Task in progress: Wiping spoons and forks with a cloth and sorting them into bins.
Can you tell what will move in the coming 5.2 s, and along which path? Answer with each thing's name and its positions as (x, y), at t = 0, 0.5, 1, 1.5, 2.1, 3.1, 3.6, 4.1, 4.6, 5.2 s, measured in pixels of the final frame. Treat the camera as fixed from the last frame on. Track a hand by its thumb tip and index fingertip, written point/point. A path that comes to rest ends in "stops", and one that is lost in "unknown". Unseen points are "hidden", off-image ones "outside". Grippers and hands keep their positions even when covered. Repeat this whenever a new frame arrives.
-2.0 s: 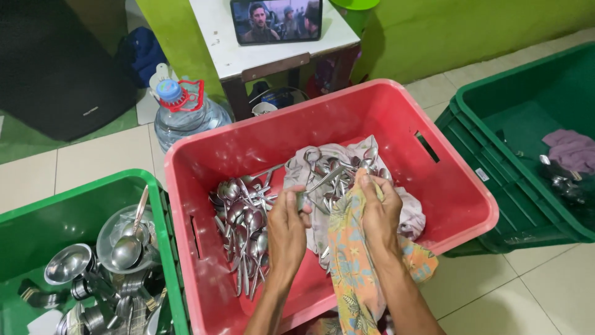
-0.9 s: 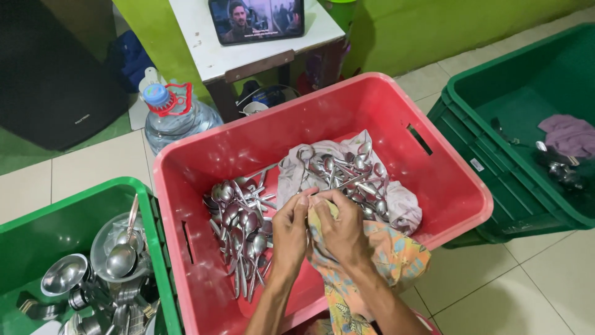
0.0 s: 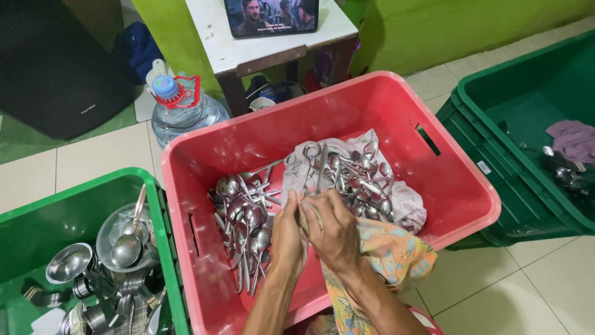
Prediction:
orange floral cloth: (377, 256) (362, 256) (373, 244) (378, 256) (380, 255) (371, 263) (360, 256) (378, 253) (362, 254) (364, 247)
steel spoon: (311, 186) (322, 206) (297, 215) (270, 189) hidden hidden hidden hidden hidden hidden
steel spoon: hidden hidden hidden hidden (306, 165) (327, 197) (320, 188) (322, 189) (328, 198) (356, 168)
left hand: (297, 195)/(314, 198) (317, 217)/(324, 206) (299, 213)/(307, 214) (289, 188)/(282, 180) (309, 191)/(308, 185) (312, 208)/(318, 208) (302, 202)/(311, 204) (311, 212)/(314, 206) (315, 214)/(315, 208) (344, 230)/(351, 232)
right hand: (305, 207)/(307, 201) (368, 171)/(368, 168) (396, 176)/(390, 178) (313, 263)/(309, 250) (314, 281)/(317, 271) (336, 187)/(335, 186) (355, 176)/(359, 172) (316, 209)/(312, 199) (361, 172)/(361, 174) (356, 175)/(354, 183)

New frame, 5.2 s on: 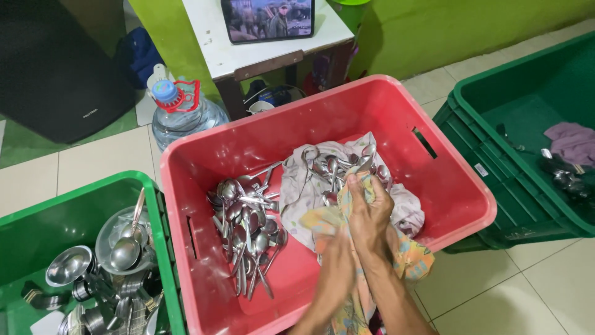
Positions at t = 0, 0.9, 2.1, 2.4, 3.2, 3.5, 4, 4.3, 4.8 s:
orange floral cloth: (361, 251) (379, 258) (358, 269) (358, 267) (374, 264) (361, 263) (354, 259) (351, 259) (361, 271)
steel spoon: (353, 172) (312, 217) (322, 203) (323, 203) (319, 203) (324, 201) (327, 193) (341, 197) (311, 203)
left hand: (341, 233)/(349, 236) (299, 200)/(315, 232) (314, 217)/(317, 226) (312, 216)/(319, 227) (314, 215)/(315, 215) (313, 215)/(317, 215) (312, 211)/(324, 217) (329, 215)/(335, 225) (297, 215)/(290, 187)
right hand: (353, 179)/(351, 186) (315, 226)/(307, 208) (332, 191)/(332, 184) (339, 188)/(337, 182) (328, 188)/(320, 179) (341, 188)/(336, 179) (356, 185)/(352, 178) (357, 193)/(343, 180) (311, 204)/(315, 218)

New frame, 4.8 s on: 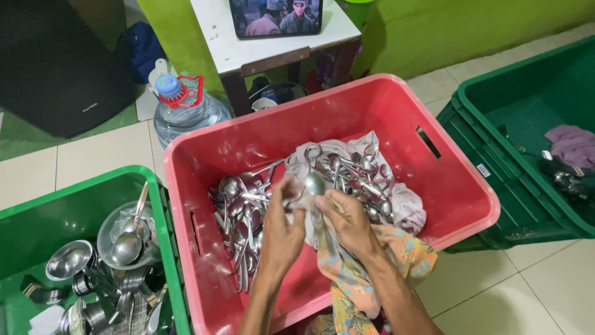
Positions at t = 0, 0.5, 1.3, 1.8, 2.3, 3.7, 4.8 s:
orange floral cloth: (367, 268) (358, 262) (355, 264) (378, 264) (382, 265) (386, 259) (369, 262)
steel spoon: (318, 200) (299, 172) (344, 191) (313, 179) (245, 189) hidden hidden
steel spoon: hidden hidden hidden hidden hidden (345, 156) (331, 197)
left hand: (304, 211)/(298, 183) (292, 197)/(297, 210) (326, 207)/(326, 224) (295, 194)/(308, 197) (257, 189)/(233, 181) (344, 167)/(344, 161) (322, 210)/(329, 220)
right hand: (319, 201)/(322, 214) (360, 184)/(353, 179) (350, 195)/(341, 189) (321, 198)/(319, 198) (304, 262)/(310, 267) (317, 271)/(320, 271) (345, 191)/(349, 183)

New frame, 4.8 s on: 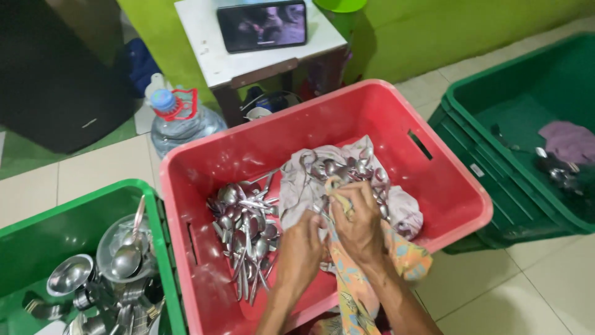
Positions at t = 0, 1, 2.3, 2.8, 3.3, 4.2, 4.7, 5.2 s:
orange floral cloth: (363, 270) (364, 277) (360, 275) (362, 276) (362, 266) (361, 267) (366, 269) (354, 282)
steel spoon: (324, 207) (334, 217) (328, 215) (327, 221) (338, 212) (353, 192) (362, 188) (310, 237)
left hand: (315, 220)/(323, 229) (324, 228)/(332, 240) (318, 225)/(328, 234) (322, 232)/(326, 240) (325, 230)/(334, 245) (346, 230)/(335, 215) (357, 254)/(350, 254) (304, 223)/(309, 230)
right hand: (337, 200)/(340, 192) (339, 193)/(340, 185) (337, 194)/(327, 181) (339, 203)/(331, 196) (359, 189)/(352, 184) (357, 186)/(348, 188) (364, 180)/(354, 186) (321, 247)/(316, 250)

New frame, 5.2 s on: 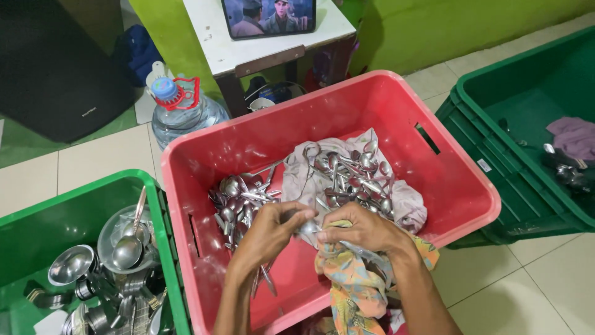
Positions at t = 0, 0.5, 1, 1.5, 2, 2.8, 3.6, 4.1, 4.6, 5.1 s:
orange floral cloth: (358, 274) (372, 261) (372, 258) (362, 265) (379, 261) (363, 271) (365, 272) (378, 265) (374, 262) (364, 277)
steel spoon: (314, 229) (310, 184) (312, 199) (315, 207) (318, 215) (312, 185) (337, 195) (329, 187) (302, 181) (320, 215)
left hand: (308, 214)/(314, 221) (277, 195)/(293, 192) (296, 204)/(305, 200) (274, 197)/(288, 183) (318, 226)/(325, 223) (294, 213)/(302, 205) (349, 230)/(340, 215) (315, 221)/(321, 219) (306, 207)/(306, 201) (298, 192)/(269, 171)
right hand: (325, 239)/(320, 242) (344, 190)/(341, 181) (331, 190)/(333, 181) (368, 181)/(358, 185) (319, 194)/(329, 197) (355, 203)/(371, 192) (347, 194)/(342, 196) (328, 198)/(328, 191) (330, 199)/(330, 191) (329, 220)/(320, 212)

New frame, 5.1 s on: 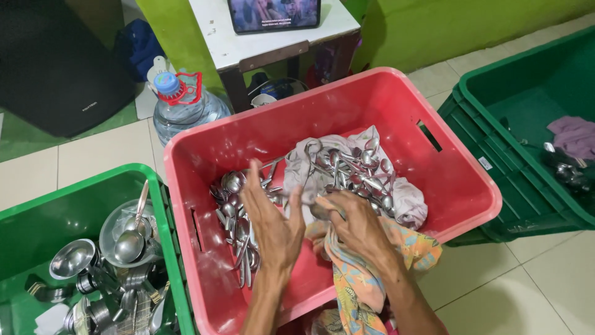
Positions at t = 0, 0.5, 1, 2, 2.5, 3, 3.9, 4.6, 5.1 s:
orange floral cloth: (364, 270) (362, 259) (361, 259) (375, 259) (385, 260) (344, 269) (358, 262) (348, 270) (366, 273)
steel spoon: (322, 208) (313, 187) (336, 191) (220, 176) hidden hidden hidden hidden hidden
left hand: (301, 184)/(272, 163) (304, 206)/(310, 219) (323, 214)/(332, 233) (226, 171)/(227, 181) (338, 210)/(343, 196) (329, 202)/(322, 196) (351, 211)/(337, 185) (331, 215)/(323, 198) (357, 229)/(346, 248)
right hand: (331, 213)/(322, 206) (365, 186)/(357, 171) (371, 177)/(368, 170) (297, 254)/(300, 256) (357, 182)/(351, 195) (338, 233)/(334, 222) (370, 181)/(359, 180) (333, 213)/(342, 199) (369, 209)/(373, 195)

